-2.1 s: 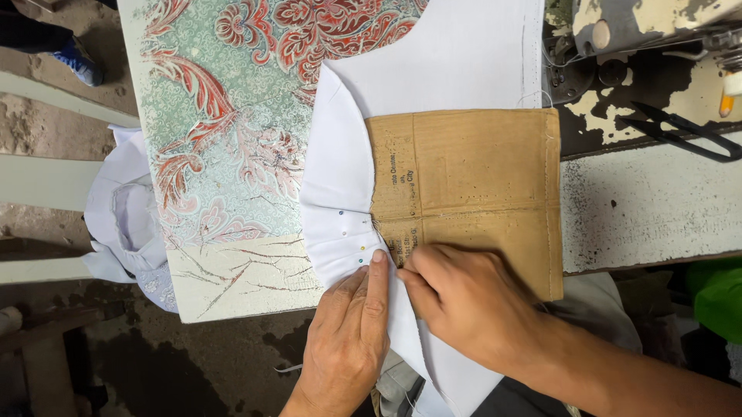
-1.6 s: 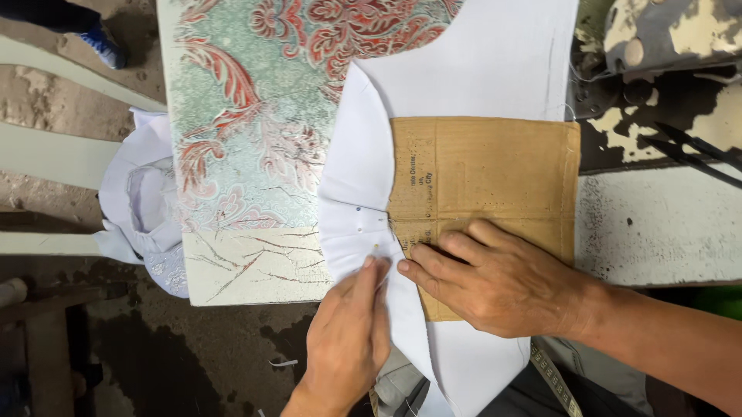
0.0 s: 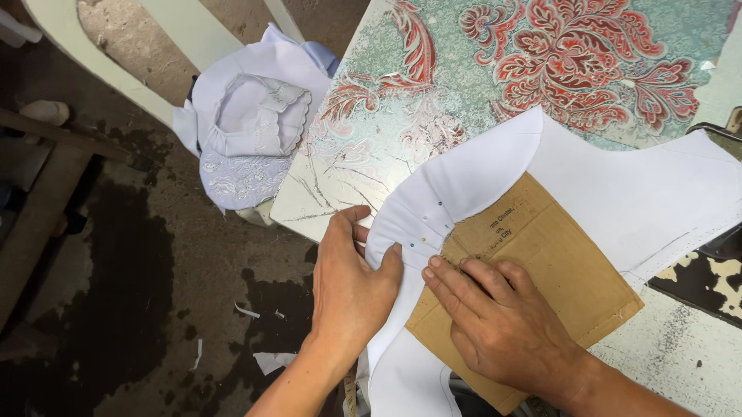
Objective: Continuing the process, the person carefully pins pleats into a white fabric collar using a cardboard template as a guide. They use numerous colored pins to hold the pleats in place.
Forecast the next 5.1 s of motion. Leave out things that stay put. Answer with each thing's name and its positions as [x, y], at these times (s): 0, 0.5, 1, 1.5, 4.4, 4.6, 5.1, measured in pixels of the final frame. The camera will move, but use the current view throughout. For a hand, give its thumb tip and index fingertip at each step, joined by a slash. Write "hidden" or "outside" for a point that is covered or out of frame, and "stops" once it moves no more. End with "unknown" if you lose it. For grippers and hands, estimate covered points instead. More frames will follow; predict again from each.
white fabric piece with pleated collar: [456, 195] [461, 194] [475, 197] [479, 197] stops
brown cardboard template: [523, 290] [526, 289] [542, 290] [545, 296] [549, 301] stops
left hand: [393, 249]/[367, 218] [386, 228]/[374, 218] [411, 222]/[384, 216] [413, 229]/[387, 211] [407, 291]/[430, 268] [410, 286]/[430, 268] [414, 274]/[428, 267]
right hand: [457, 311]/[426, 274] [459, 313]/[429, 273] [473, 319]/[443, 276] [474, 320]/[446, 276] unknown

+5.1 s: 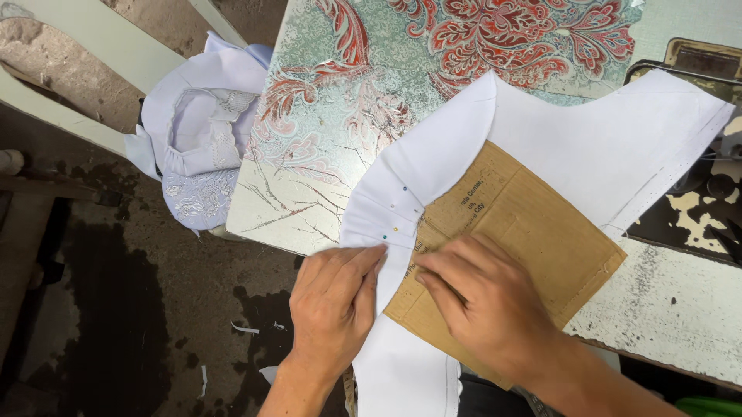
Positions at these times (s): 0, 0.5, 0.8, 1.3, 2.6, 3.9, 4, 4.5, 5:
white fabric piece with pleated collar: [427, 173] [427, 170] [415, 153] [394, 146] [396, 154] stops
brown cardboard template: [501, 264] [496, 266] [469, 258] [437, 259] [454, 257] stops
left hand: [369, 260]/[381, 250] [364, 300]/[357, 278] [340, 274]/[334, 259] [312, 264]/[301, 234] [328, 286]/[318, 248] [356, 230]/[368, 211] [357, 230]/[368, 211] [359, 222]/[368, 206] [328, 218]/[362, 204]
right hand: [422, 269]/[417, 267] [571, 304]/[586, 292] [527, 331]/[543, 309] [508, 305]/[502, 272] [400, 286]/[391, 261] [372, 244]/[370, 243] [373, 244]/[372, 245] [372, 240]/[375, 230] [378, 223]/[383, 249]

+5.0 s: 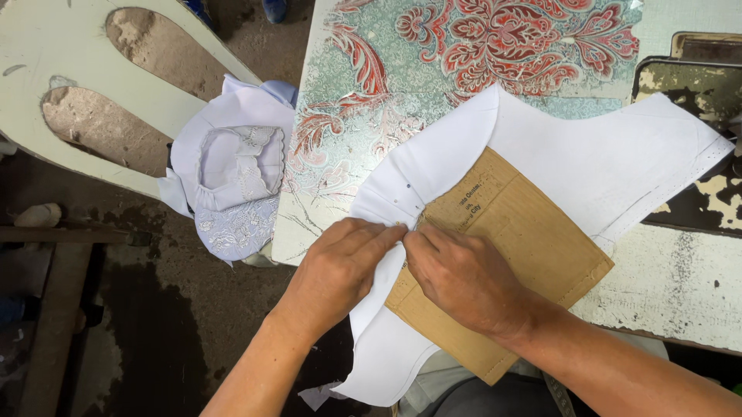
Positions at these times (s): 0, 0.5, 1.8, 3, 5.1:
white fabric piece with pleated collar: [431, 171] [440, 164] [445, 168] [479, 170] hidden
brown cardboard template: [494, 264] [504, 259] [516, 259] [553, 261] [564, 220]
left hand: [371, 239]/[403, 223] [399, 242]/[416, 223] [383, 258]/[327, 209] [427, 241]/[404, 228] unknown
right hand: [417, 238]/[426, 262] [421, 283]/[396, 255] [435, 285]/[415, 257] [472, 285]/[450, 258] outside

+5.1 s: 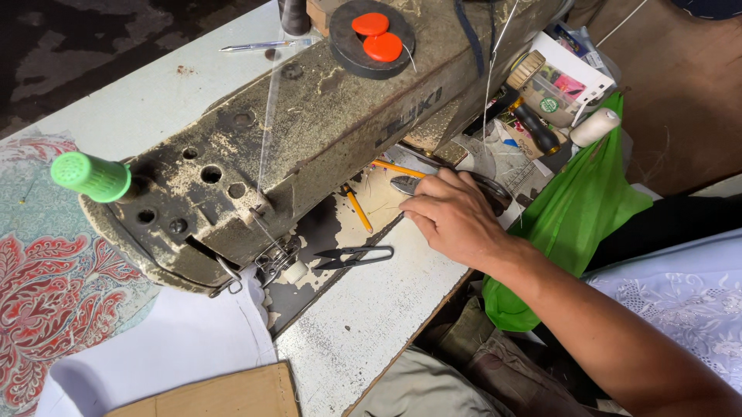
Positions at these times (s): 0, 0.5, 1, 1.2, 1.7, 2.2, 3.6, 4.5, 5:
brown cardboard template: [209, 400] [209, 400] [209, 400] outside outside stops
right hand: [409, 212]/[406, 211] [394, 198]/[394, 201] [390, 231]/[393, 235] [303, 415]/[292, 413] outside outside outside outside outside

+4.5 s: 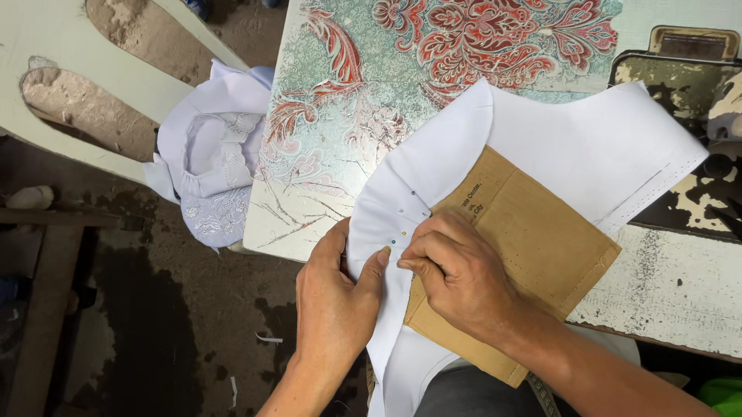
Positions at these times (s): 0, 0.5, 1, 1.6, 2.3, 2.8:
white fabric piece with pleated collar: [432, 175] [436, 179] [436, 178] [413, 150] [401, 173] [396, 166]
brown cardboard template: [506, 265] [506, 265] [506, 265] [469, 240] [474, 236] [471, 227]
ball-head sewing pin: [398, 263] [403, 264] [387, 257] [365, 247] stops
left hand: [381, 257]/[368, 225] [382, 260]/[373, 233] [385, 259]/[369, 231] [328, 304]/[293, 260] [420, 286]/[400, 231] [357, 321]/[334, 289]
right hand: [402, 251]/[412, 261] [408, 260]/[403, 263] [400, 267]/[422, 253] [468, 313]/[455, 277] [487, 331]/[451, 302] [488, 301]/[471, 272]

